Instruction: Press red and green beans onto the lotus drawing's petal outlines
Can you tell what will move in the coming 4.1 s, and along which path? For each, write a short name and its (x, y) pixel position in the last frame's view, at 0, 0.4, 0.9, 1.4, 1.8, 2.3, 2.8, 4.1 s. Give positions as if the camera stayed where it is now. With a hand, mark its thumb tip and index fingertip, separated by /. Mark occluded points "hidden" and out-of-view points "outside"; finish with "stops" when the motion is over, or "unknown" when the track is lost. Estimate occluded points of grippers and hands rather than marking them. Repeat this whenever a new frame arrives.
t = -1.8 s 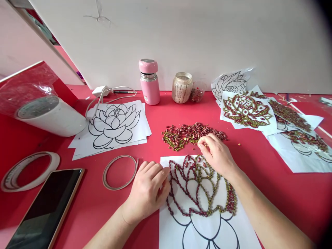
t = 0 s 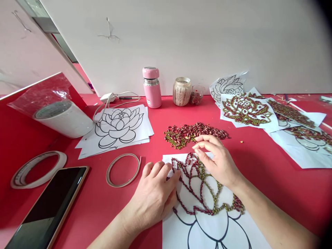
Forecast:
small bean: hidden hidden hidden (194, 146) (195, 148) (180, 168) hidden hidden
left hand: (171, 187)/(182, 174) (175, 184)/(184, 171) (174, 182)/(184, 169) (171, 184)/(179, 180) (174, 188)/(180, 187) (173, 186)/(179, 185) (174, 186)/(182, 179) (185, 189)/(185, 174)
right hand: (199, 150)/(195, 150) (211, 137)/(208, 137) (208, 141)/(205, 141) (197, 146)/(196, 148) (199, 149)/(197, 150) (186, 167)/(183, 170) (188, 164)/(184, 167) (206, 142)/(203, 144)

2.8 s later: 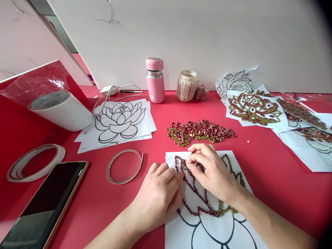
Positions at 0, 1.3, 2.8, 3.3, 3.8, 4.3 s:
small bean: hidden (209, 138) (184, 167) hidden hidden hidden
left hand: (177, 186)/(186, 178) (189, 189)/(189, 173) (178, 185)/(182, 184) (179, 186)/(185, 179) (183, 188)/(188, 175) (183, 186)/(188, 173)
right hand: (192, 163)/(189, 166) (212, 141)/(209, 142) (188, 167)/(188, 172) (192, 161)/(189, 164) (208, 143)/(205, 145) (218, 140)/(216, 143)

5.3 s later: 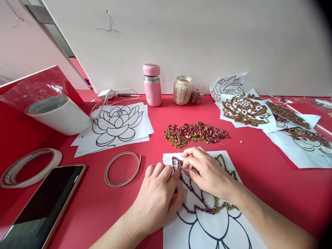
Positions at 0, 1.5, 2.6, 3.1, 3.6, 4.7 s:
small bean: hidden (208, 142) (185, 162) hidden hidden hidden
small bean: hidden hidden hidden hidden (206, 142) (183, 171)
right hand: (189, 167)/(186, 171) (210, 143)/(209, 144) (190, 162)/(186, 164) (214, 136)/(212, 137) (208, 142)/(207, 144) (188, 170)/(187, 174)

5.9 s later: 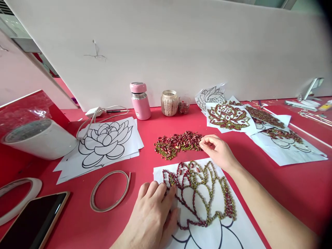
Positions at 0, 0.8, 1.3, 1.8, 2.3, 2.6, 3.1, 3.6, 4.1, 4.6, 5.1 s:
small bean: hidden (197, 147) (173, 185) (172, 186) hidden hidden hidden hidden hidden hidden hidden
left hand: (173, 208)/(178, 191) (168, 204)/(174, 200) (167, 204)/(173, 201) (167, 205)/(172, 204) (169, 206)/(177, 190) (170, 205)/(177, 193) (169, 204)/(177, 194) (170, 205)/(177, 196) (169, 205)/(177, 197) (169, 205)/(178, 193) (162, 199)/(171, 190)
right hand: (201, 145)/(201, 147) (199, 149)/(198, 151) (178, 183)/(177, 189) (177, 183)/(176, 188) (183, 171)/(181, 174) (186, 162)/(185, 166) (201, 141)/(198, 143) (201, 149)/(200, 151) (201, 149)/(199, 151) (202, 147)/(200, 148) (200, 149)/(199, 152)

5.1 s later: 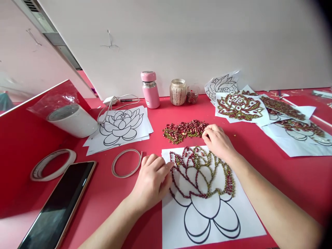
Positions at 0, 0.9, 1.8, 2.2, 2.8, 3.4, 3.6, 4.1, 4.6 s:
small bean: (203, 136) (179, 164) hidden hidden hidden hidden hidden hidden hidden
small bean: hidden hidden hidden hidden (205, 131) (182, 162) (180, 164) (181, 161) hidden
left hand: (168, 171)/(175, 166) (170, 176)/(179, 170) (174, 176)/(183, 167) (174, 177)/(183, 167) (169, 173)/(179, 167) (169, 172)/(175, 170) (169, 173)/(176, 170) (171, 175)/(179, 170) (175, 179)/(185, 170)
right hand: (205, 135)/(204, 138) (182, 162)/(182, 167) (213, 126)/(212, 129) (206, 134)/(203, 136) (207, 132)/(205, 135) (188, 161)/(186, 164) (187, 163)/(184, 167) (187, 160)/(185, 163) (189, 154)/(187, 156)

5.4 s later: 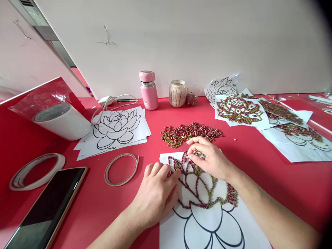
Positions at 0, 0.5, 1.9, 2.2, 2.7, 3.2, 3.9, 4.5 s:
small bean: hidden hidden (205, 137) (181, 172) (178, 174) hidden hidden hidden
left hand: (173, 186)/(181, 174) (175, 185)/(184, 174) (167, 178)/(174, 173) (167, 179)/(173, 177) (169, 180)/(175, 179) (171, 187)/(181, 178) (173, 186)/(183, 179) (170, 183)/(179, 176)
right hand: (193, 154)/(190, 156) (218, 131)/(217, 133) (207, 139)/(206, 141) (186, 171)/(185, 175) (183, 172)/(181, 177) (192, 153)/(190, 155) (217, 134)/(216, 135) (216, 138)/(214, 140)

